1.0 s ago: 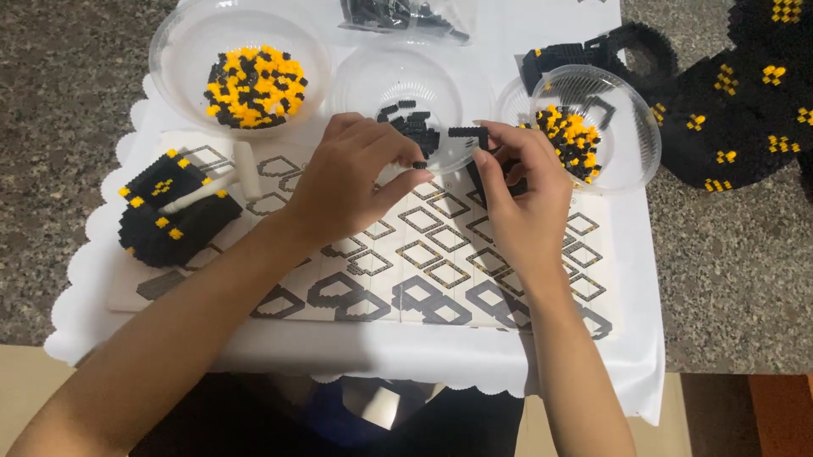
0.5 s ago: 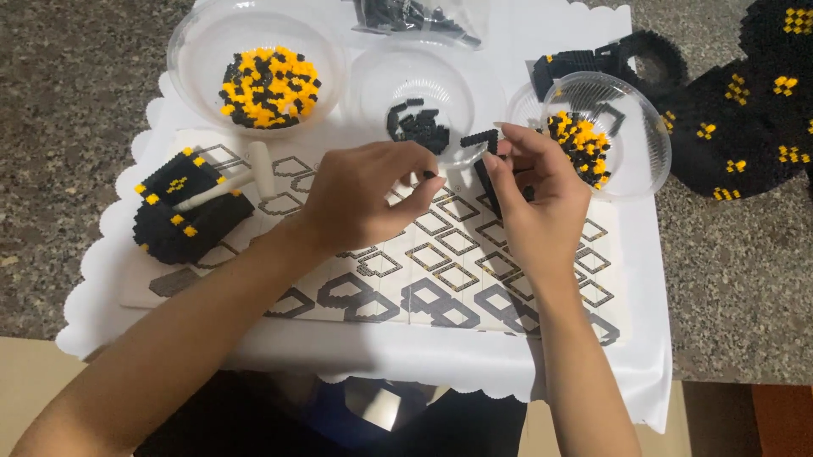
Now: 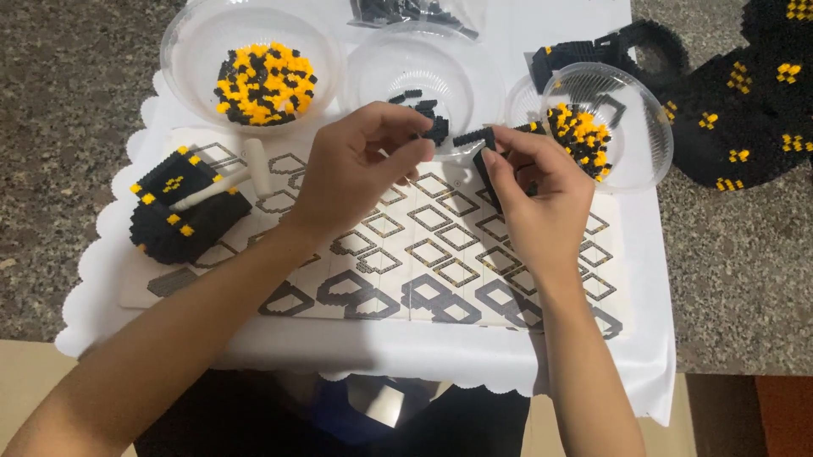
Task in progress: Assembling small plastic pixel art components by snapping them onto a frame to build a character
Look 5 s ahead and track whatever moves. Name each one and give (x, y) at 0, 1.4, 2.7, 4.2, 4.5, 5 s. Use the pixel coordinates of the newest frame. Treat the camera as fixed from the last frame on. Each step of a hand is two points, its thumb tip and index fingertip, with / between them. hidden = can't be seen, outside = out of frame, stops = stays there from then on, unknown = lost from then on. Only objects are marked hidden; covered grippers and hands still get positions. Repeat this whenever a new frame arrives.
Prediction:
black L-shaped brick frame piece: (480, 137) (473, 152) (471, 153) stops
small black brick: (415, 137) (448, 166) (446, 165) hidden hidden hidden
left hand: (425, 148)/(427, 135) (442, 179)/(453, 155) (443, 178)/(447, 151) stops
right hand: (490, 150)/(496, 128) (495, 165)/(482, 145) (496, 163)/(486, 140) (487, 167)/(478, 143) (487, 168)/(476, 146) (487, 168)/(476, 149)

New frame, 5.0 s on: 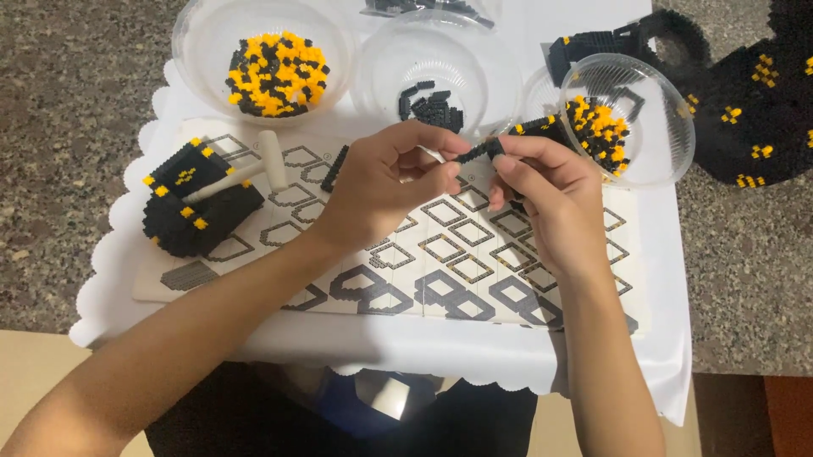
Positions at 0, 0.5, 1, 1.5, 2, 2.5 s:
black L-shaped brick frame piece: (484, 150) (482, 151) (481, 152) (476, 156) (468, 165) (429, 202)
left hand: (456, 172)/(461, 150) (455, 173)/(460, 151) (452, 177)/(458, 153) (453, 178)/(460, 154) (452, 186)/(454, 167) (260, 192)/(231, 153)
right hand: (505, 164)/(493, 144) (502, 166)/(490, 145) (501, 170)/(488, 152) (495, 172)/(480, 156) (489, 174)/(480, 153) (451, 200)/(446, 188)

